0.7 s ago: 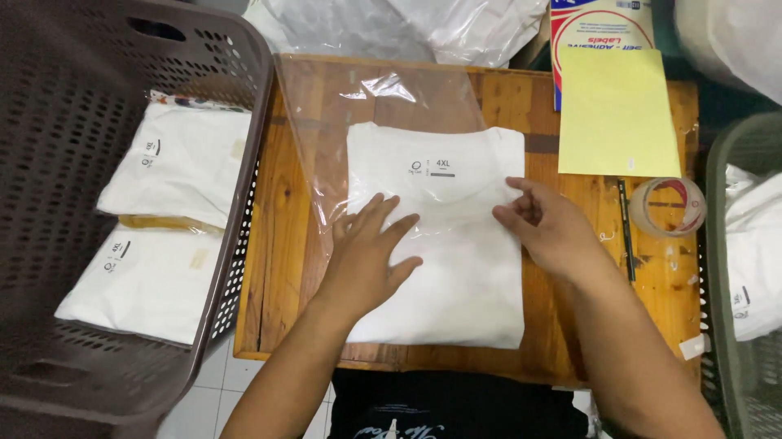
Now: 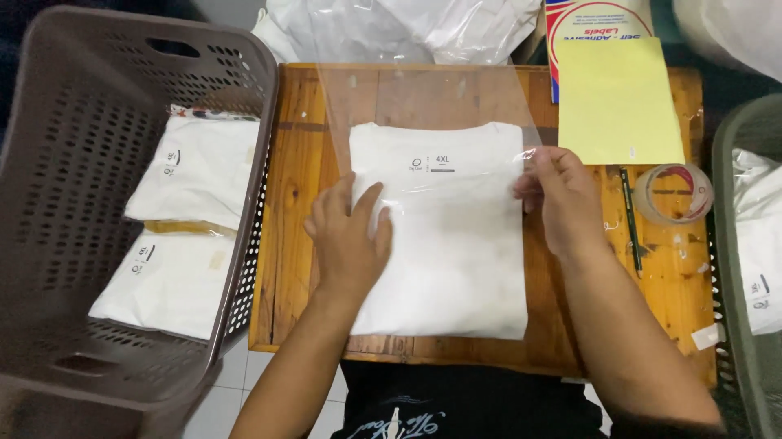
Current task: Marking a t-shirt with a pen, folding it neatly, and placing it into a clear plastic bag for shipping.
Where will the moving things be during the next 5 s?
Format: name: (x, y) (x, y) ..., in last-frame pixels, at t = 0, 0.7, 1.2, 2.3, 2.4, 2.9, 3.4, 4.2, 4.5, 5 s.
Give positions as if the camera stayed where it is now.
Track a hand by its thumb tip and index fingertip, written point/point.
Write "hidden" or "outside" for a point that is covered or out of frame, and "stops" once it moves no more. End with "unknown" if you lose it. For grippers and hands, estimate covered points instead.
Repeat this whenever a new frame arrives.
folded white t-shirt: (437, 232) (439, 232) (451, 243) (524, 296) (532, 306) (559, 309) (589, 306) (582, 298) (581, 298) (556, 297)
clear plastic bag: (422, 104) (416, 139) (427, 145) (479, 128) (477, 126) (430, 138) (422, 139) (413, 146) (408, 150) (403, 183)
left hand: (379, 214)/(379, 189) (379, 259)/(358, 249) (411, 291)/(386, 254) (484, 208)/(496, 176) (473, 204)/(486, 181) (438, 276)/(435, 202) (455, 238)/(456, 210) (388, 282)/(428, 260) (429, 289)/(431, 259) (448, 429)/(468, 405)
right hand: (541, 154)/(528, 156) (487, 211)/(507, 207) (502, 249)/(533, 219) (515, 307)/(526, 292) (535, 324)/(547, 312) (567, 348)/(577, 342) (597, 341)/(613, 340) (590, 328)/(594, 325) (590, 332)/(602, 334) (566, 322)/(587, 331)

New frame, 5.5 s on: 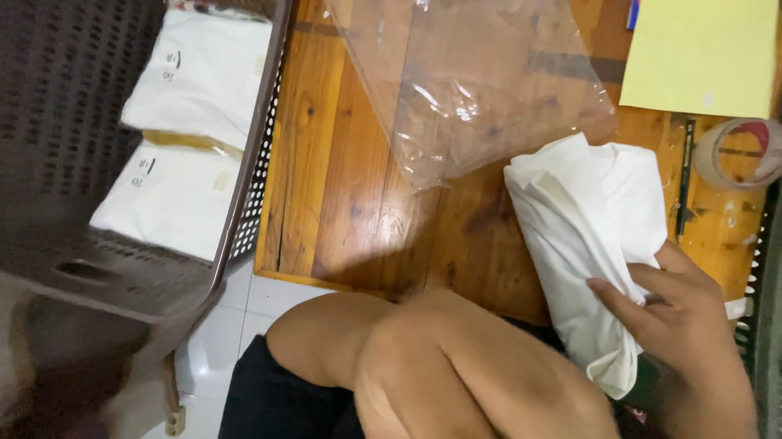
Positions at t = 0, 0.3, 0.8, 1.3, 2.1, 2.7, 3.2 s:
folded white t-shirt: (590, 250) (621, 249) (615, 247) (541, 279) (504, 267) (520, 215) (515, 217)
clear plastic bag: (470, 73) (464, 57) (455, 52) (450, 48) (442, 47) (421, 39) (419, 42)
left hand: (487, 400)/(552, 398) (408, 211)/(455, 184) (423, 181)/(432, 177) (412, 168)/(418, 167) (412, 169)/(433, 153) (409, 171)/(429, 147) (413, 172)/(442, 160)
right hand: (598, 282)/(616, 285) (622, 282)/(653, 301) (616, 289)/(653, 310) (562, 317)/(551, 307) (547, 294)/(516, 285) (542, 232)/(529, 204) (532, 236)/(494, 188)

